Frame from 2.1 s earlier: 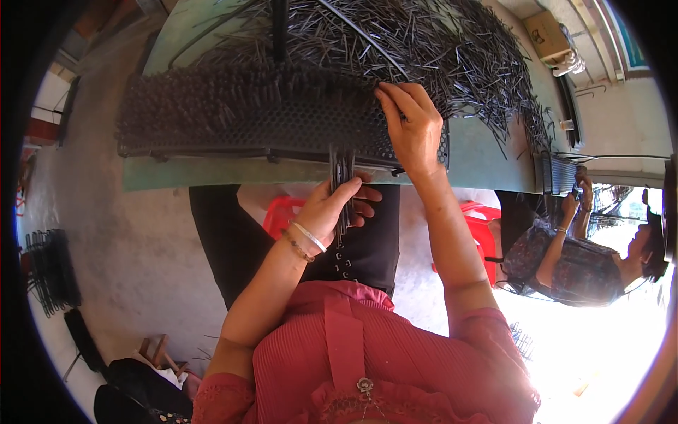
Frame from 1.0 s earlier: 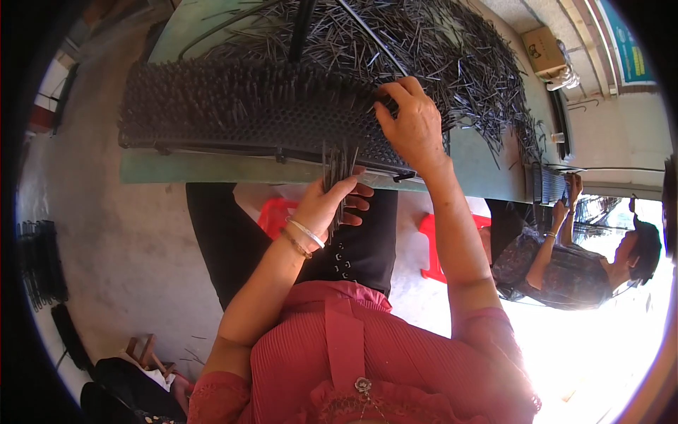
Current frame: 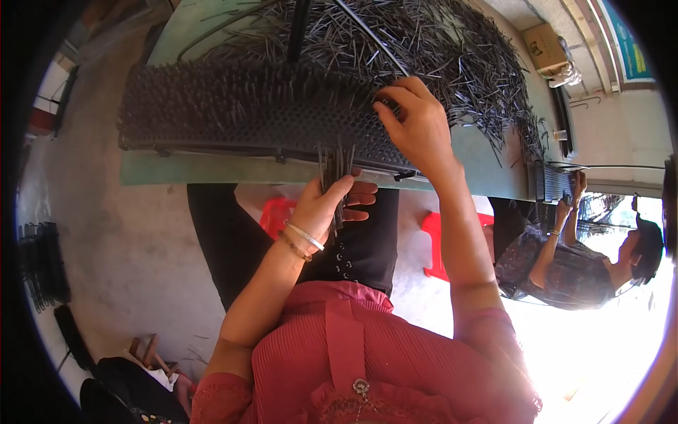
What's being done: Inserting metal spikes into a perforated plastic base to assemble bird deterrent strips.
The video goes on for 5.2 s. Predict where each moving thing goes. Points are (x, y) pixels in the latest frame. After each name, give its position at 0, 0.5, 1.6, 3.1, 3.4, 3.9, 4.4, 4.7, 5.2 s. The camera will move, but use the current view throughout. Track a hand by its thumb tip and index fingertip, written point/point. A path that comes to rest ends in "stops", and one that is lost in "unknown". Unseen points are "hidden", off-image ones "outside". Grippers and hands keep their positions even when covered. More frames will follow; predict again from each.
bundle of thin black spikes: (335, 182) (346, 181) hidden (354, 184) (360, 187) (366, 184) (377, 186) (372, 185) (371, 187)
small pinch of black spikes: hidden (391, 143) (412, 101) (387, 104) (402, 98) hidden hidden hidden hidden
small pinch of black spikes: hidden hidden hidden hidden hidden hidden (426, 126) (425, 101) (409, 105)
left hand: (350, 177)/(361, 173) (366, 173)/(375, 171) unknown
right hand: (376, 113)/(381, 105) (409, 119)/(402, 117) (422, 97)/(424, 90) (396, 113)/(397, 98) (405, 109)/(409, 96) (386, 156)/(384, 152) (444, 114)/(444, 104) (433, 103)/(436, 95) (414, 115)/(419, 98)

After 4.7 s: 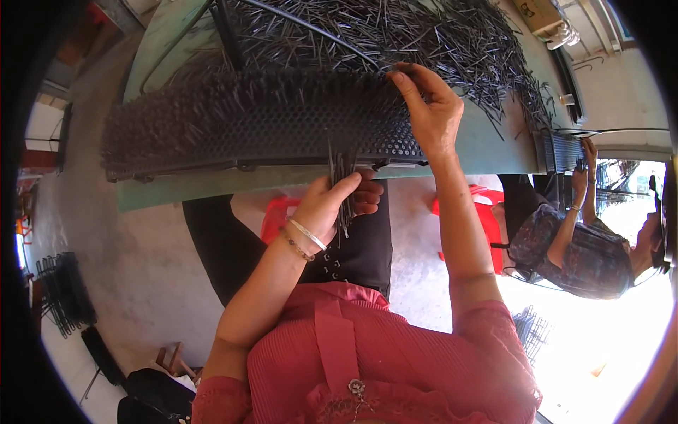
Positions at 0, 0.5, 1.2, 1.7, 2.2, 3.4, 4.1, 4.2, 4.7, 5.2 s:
small pinch of black spikes: (386, 78) (369, 86) (370, 82) hidden hidden hidden hidden hidden hidden hidden
small pinch of black spikes: hidden hidden hidden hidden (405, 111) (400, 86) (391, 86) (393, 85) (399, 84) (400, 85)
right hand: (394, 79)/(398, 68) (376, 96)/(378, 77) (376, 91)/(378, 78) (356, 148)/(356, 144) (422, 95)/(416, 89) (412, 86)/(413, 76) (402, 90)/(403, 78) (404, 89)/(406, 77) (412, 86)/(413, 75) (413, 85)/(414, 74)

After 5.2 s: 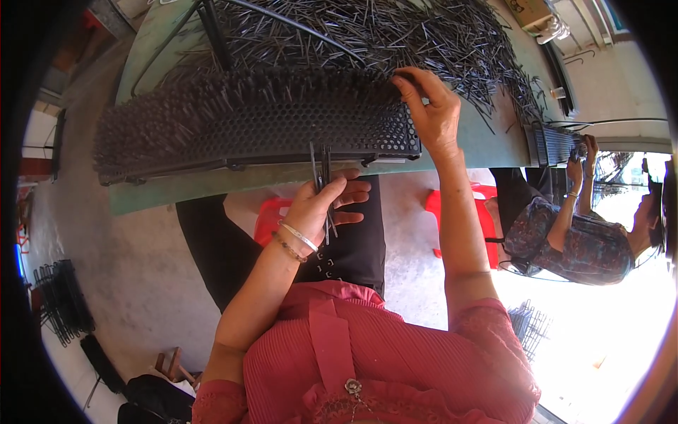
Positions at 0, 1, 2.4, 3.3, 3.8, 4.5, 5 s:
bundle of thin black spikes: (323, 184) (331, 186) (339, 179) (350, 179) stops
small pinch of black spikes: (389, 81) (384, 83) (377, 88) hidden hidden hidden hidden
small pinch of black spikes: hidden hidden hidden (387, 144) (423, 89) (421, 92) (424, 97)
left hand: (342, 177)/(357, 174) (350, 179)/(365, 174) (354, 170)/(370, 168) (371, 173)/(385, 175) (370, 175)/(384, 180) unknown
right hand: (401, 80)/(403, 69) (394, 89)/(396, 81) (386, 93)/(386, 84) (409, 120)/(399, 118) (436, 83)/(436, 73) (431, 90)/(430, 80) (439, 89)/(432, 80)

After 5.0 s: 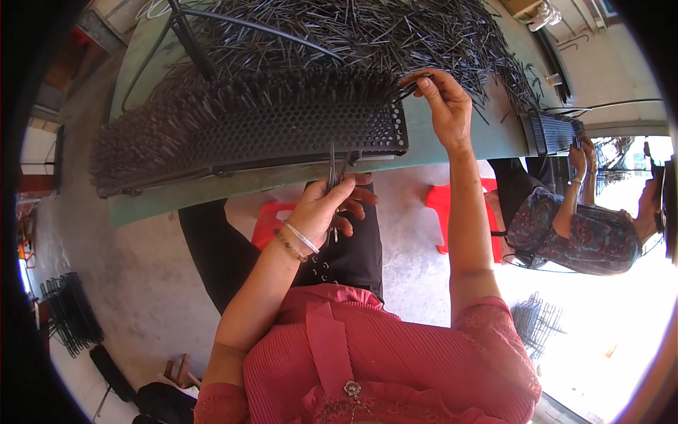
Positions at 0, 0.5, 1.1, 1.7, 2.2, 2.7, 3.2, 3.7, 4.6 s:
small pinch of black spikes: (406, 90) (403, 82) (388, 91) (395, 84) (392, 94) (389, 81) stops
right hand: (420, 80)/(414, 73) (414, 79)/(411, 70) (395, 93)/(396, 80) (403, 87)/(405, 78) (405, 77)/(407, 70) (397, 83)/(399, 76) stops

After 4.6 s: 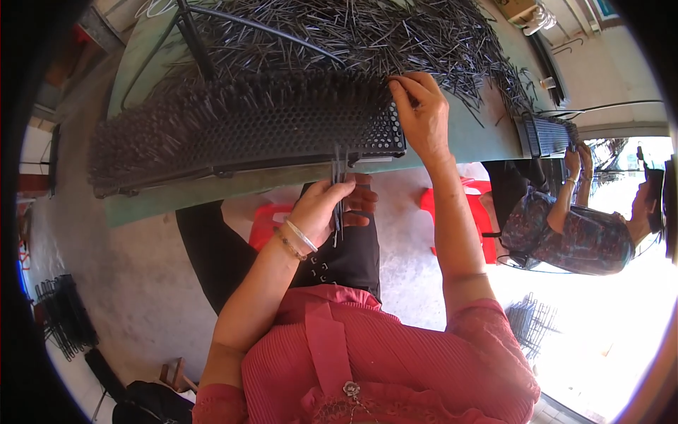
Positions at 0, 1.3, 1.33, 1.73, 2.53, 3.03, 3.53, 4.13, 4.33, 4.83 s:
bundle of thin black spikes: (339, 193) (336, 192) (336, 191) (332, 195) (279, 210) (269, 215) (269, 213) (274, 211) (273, 212) (268, 212)
small pinch of black spikes: (388, 83) (411, 93) (411, 92) (396, 92) hidden hidden hidden hidden hidden hidden
small pinch of black spikes: hidden hidden hidden hidden (292, 170) (227, 84) (219, 90) (209, 99) stops
left hand: (351, 182)/(367, 181) (346, 173)/(360, 173) (344, 175)/(359, 174) (339, 179)/(357, 183) (290, 198)/(309, 192) (270, 199)/(290, 185) (269, 195)/(292, 183) (274, 194)/(296, 184) (273, 194)/(296, 184) (266, 192)/(292, 183)
right hand: (395, 85)/(395, 80) (431, 84)/(435, 76) (430, 84)/(435, 76) (405, 96)/(406, 86) (292, 143)/(291, 150) (229, 83)/(238, 80) (222, 91)/(234, 86) (218, 102)/(214, 84) (220, 100)/(215, 86) (225, 104)/(214, 91)

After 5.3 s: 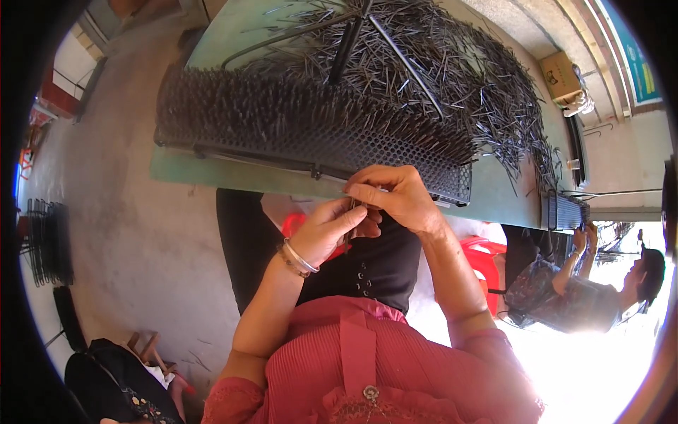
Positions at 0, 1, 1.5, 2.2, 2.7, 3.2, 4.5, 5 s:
black perforated plastic base: (322, 131) (314, 128) (318, 141) (317, 141) (317, 141) (338, 151) stops
bundle of thin black spikes: (351, 212) (362, 109) (360, 116) (349, 128) (357, 115) hidden hidden hidden
left hand: (360, 209)/(374, 209) (159, 128)/(159, 126) (157, 147)/(157, 147) (155, 150)/(152, 148) (155, 151)/(152, 149) (135, 120)/(132, 112) (349, 78)/(328, 50) (332, 64)/(337, 38)
right hand: (355, 190)/(352, 190) (365, 112)/(369, 105) (366, 118)/(371, 115) (358, 129)/(366, 123) (361, 122)/(366, 113) (465, 152)/(465, 143) (488, 141)/(489, 136) (482, 175)/(482, 173)

